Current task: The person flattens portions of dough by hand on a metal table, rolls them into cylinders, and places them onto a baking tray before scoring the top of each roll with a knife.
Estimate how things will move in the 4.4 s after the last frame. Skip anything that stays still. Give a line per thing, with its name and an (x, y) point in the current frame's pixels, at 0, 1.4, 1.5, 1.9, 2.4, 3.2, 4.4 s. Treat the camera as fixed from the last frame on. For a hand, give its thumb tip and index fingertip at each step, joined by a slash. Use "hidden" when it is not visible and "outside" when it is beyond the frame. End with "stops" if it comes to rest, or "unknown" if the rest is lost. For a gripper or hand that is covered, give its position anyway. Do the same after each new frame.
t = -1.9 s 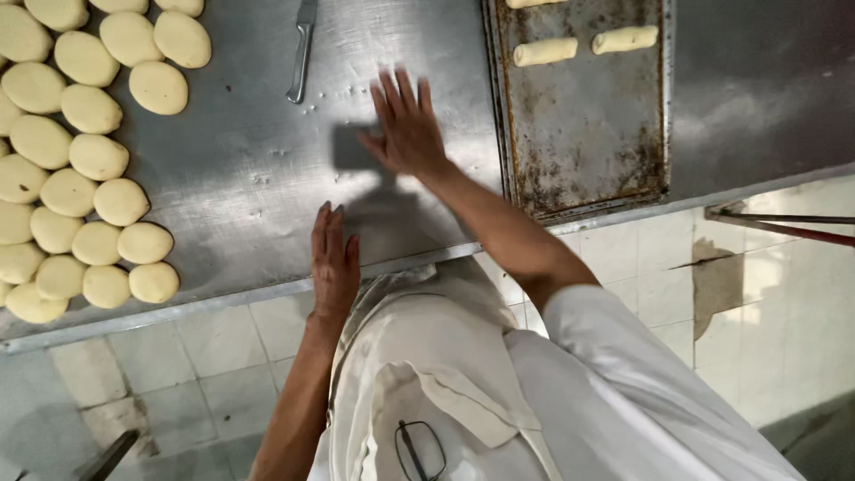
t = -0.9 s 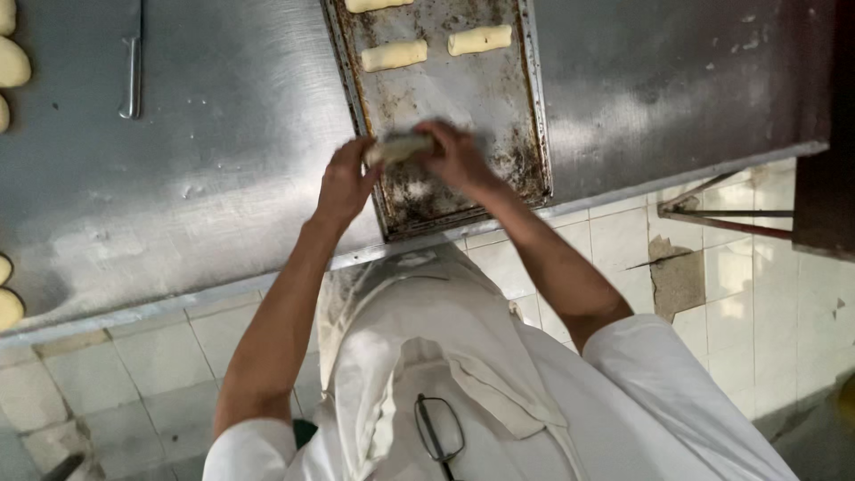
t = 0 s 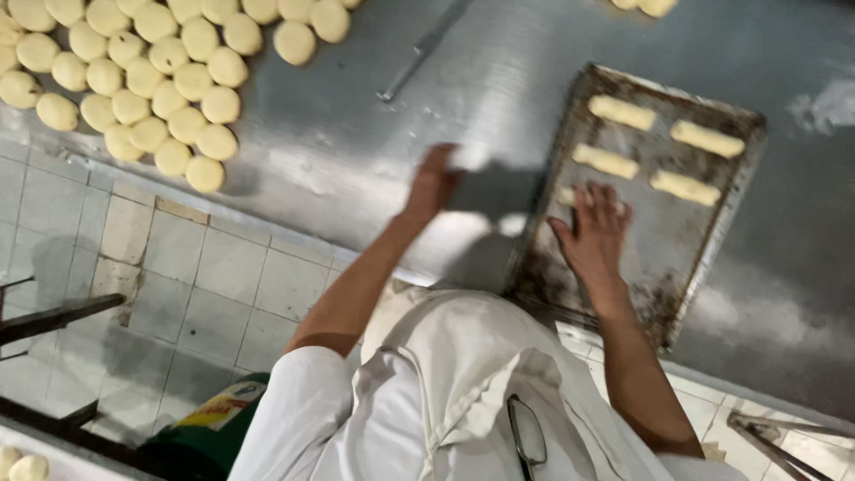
rolled dough cylinder: (583, 198) (608, 215) stops
pale dough portion: (294, 41) (294, 41) (294, 41) (506, 192) (509, 191) (497, 181) (477, 211)
left hand: (460, 173)/(456, 147) (387, 241)/(381, 216) (376, 247)/(369, 225) (333, 254)/(329, 236) (326, 260)/(322, 245) (323, 261)/(321, 244) (465, 267)/(473, 245)
right hand: (553, 222)/(578, 189) (512, 156)/(539, 135) (489, 140)/(518, 111) (479, 145)/(516, 112) (485, 120)/(527, 88) (455, 176)/(492, 137) (475, 266)/(477, 250)

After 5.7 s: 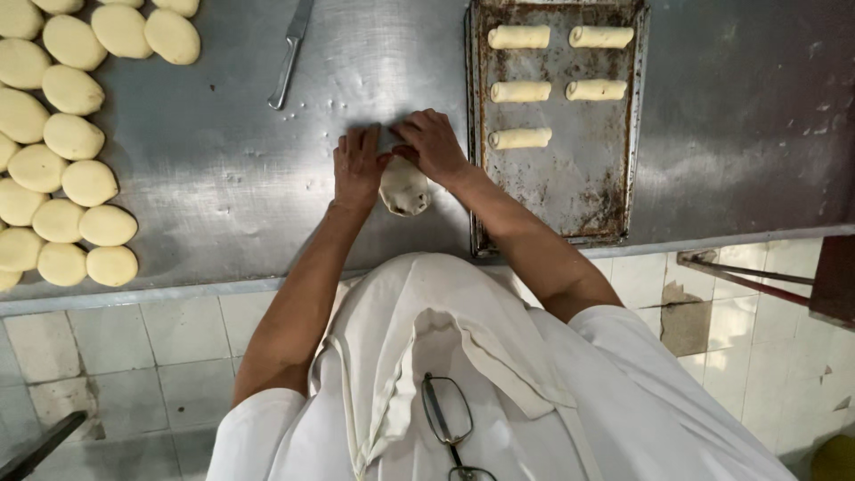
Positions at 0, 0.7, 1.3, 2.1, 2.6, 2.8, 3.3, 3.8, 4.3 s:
pale dough portion: (402, 176) (399, 178) (394, 170) (407, 207) (414, 208) (420, 188) (438, 180) (375, 237) (426, 191)
left hand: (386, 160)/(380, 139) (385, 172)/(383, 151) (383, 177)/(383, 154) (398, 218)/(402, 191) (391, 220)/(403, 200) (367, 224)/(368, 197) (408, 211)/(403, 189) (366, 245)/(356, 228) (413, 202)/(408, 184)
right hand: (398, 155)/(399, 138) (398, 163)/(397, 145) (397, 176)/(393, 157) (409, 216)/(407, 193) (412, 242)/(418, 208) (394, 232)/(405, 189) (413, 208)/(420, 168) (391, 246)/(391, 221) (441, 202)/(442, 182)

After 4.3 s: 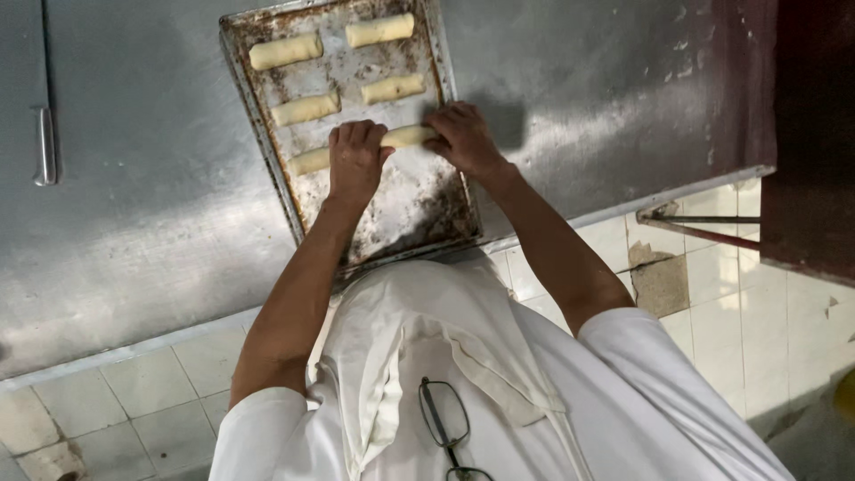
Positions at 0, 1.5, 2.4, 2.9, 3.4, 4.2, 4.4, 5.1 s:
pale dough portion: (407, 136) (477, 108) (467, 98) (507, 43) outside stops
pale dough portion: outside outside outside outside outside (67, 93) (124, 72) (217, 31)
rolled dough cylinder: (305, 110) (357, 35) (312, 76) stops
left hand: (393, 150)/(386, 129) (349, 63)/(337, 20) (427, 132)/(419, 82) (470, 54)/(477, 20) outside (203, 103)/(214, 94) (152, 139)/(168, 124) (183, 276)/(160, 267)
right hand: (425, 148)/(426, 124) (384, 64)/(379, 33) (475, 120)/(480, 77) (526, 72)/(542, 19) (370, 130)/(375, 96) (197, 70)/(211, 45) (228, 53)/(243, 31) outside

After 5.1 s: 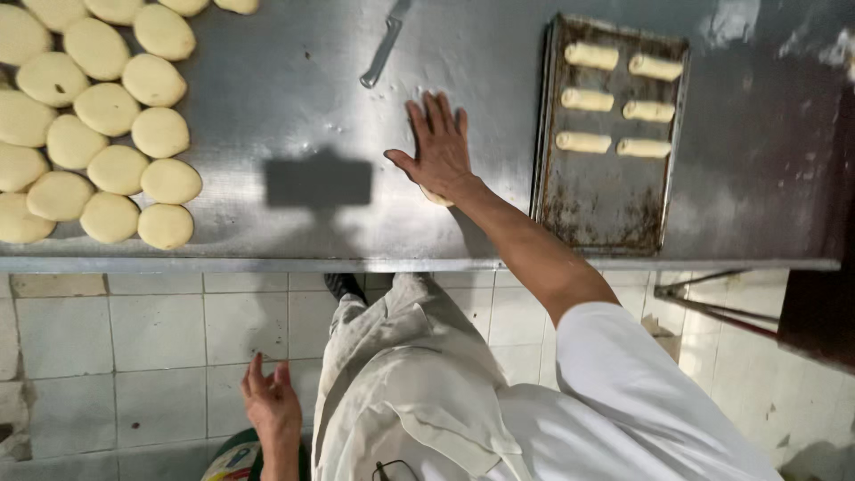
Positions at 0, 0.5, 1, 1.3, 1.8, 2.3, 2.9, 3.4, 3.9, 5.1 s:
pale dough portion: (437, 184) (445, 189) (449, 195) (436, 215) (412, 236) (378, 226) (382, 211) (409, 230) (385, 219) (382, 238)
left hand: (283, 364)/(259, 353) (288, 378)/(264, 370) (277, 388)/(255, 377) (268, 424)/(248, 411) (275, 431)/(265, 415) (398, 310)/(402, 284) (395, 314)/(399, 291) (399, 233)/(400, 213) (380, 242)/(377, 228) (385, 266)/(385, 248)
right hand: (388, 147)/(412, 94) (388, 134)/(418, 82) (403, 193)/(428, 142) (401, 233)/(423, 185) (397, 242)/(416, 204) (418, 290)/(407, 272) (415, 308)/(407, 287) (414, 225)/(408, 211) (394, 248)/(394, 235) (396, 263)/(393, 252)

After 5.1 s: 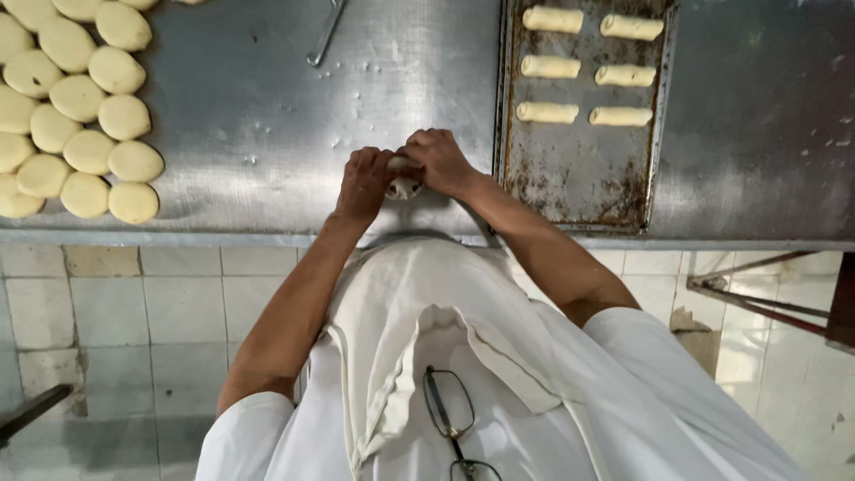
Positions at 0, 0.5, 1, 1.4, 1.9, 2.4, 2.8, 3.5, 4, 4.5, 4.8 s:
pale dough portion: (403, 172) (412, 183) (403, 184) (419, 192) (427, 174) (422, 171) (398, 220) (481, 177) (509, 164) (507, 131) (512, 109)
left hand: (392, 169)/(391, 149) (395, 190)/(394, 168) (390, 200)/(386, 170) (402, 206)/(406, 182) (375, 214)/(366, 189) (384, 209)/(374, 183) (381, 235)/(381, 212) (452, 201)/(454, 177) (479, 185)/(481, 159) (244, 26)/(213, 5) outside
right hand: (402, 164)/(400, 155) (403, 185)/(403, 168) (398, 198)/(394, 172) (431, 198)/(420, 179) (404, 221)/(416, 178) (389, 216)/(405, 169) (410, 228)/(408, 207) (482, 200)/(486, 179) (530, 177)/(538, 156) (510, 151)/(514, 132) (443, 128)/(444, 101)

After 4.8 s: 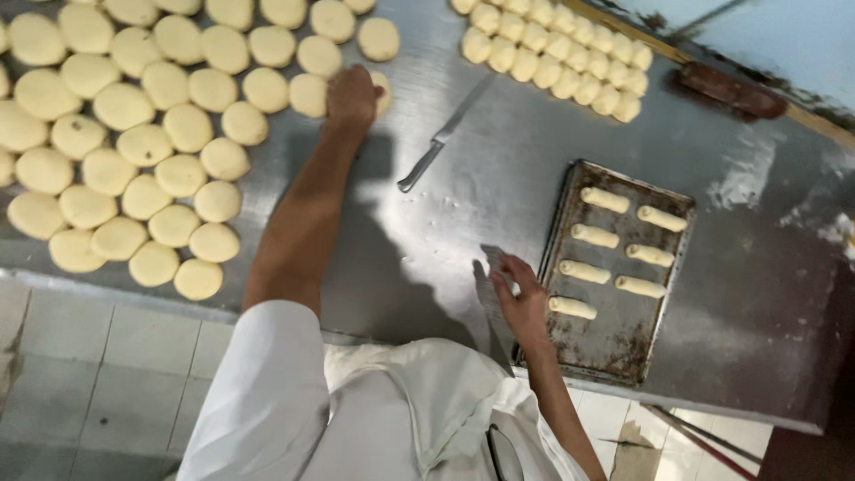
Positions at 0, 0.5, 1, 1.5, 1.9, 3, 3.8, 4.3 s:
pale dough portion: (371, 94) (433, 265) (488, 254) (519, 250) (513, 246) (524, 253) (486, 289) (462, 284)
left hand: (381, 93)/(360, 83) (418, 258)/(414, 241) (378, 322)/(374, 302) (345, 356)/(338, 342) (333, 357)/(328, 341) (346, 374)/(344, 355) (466, 344)/(473, 323) (454, 355)/(460, 334)
right hand: (495, 275)/(503, 254) (438, 261)/(444, 241) (480, 215)/(497, 198) (484, 204)/(521, 166) (479, 182)/(518, 147) (458, 248)/(501, 211) (489, 336)/(488, 318) (468, 350)/(466, 330)

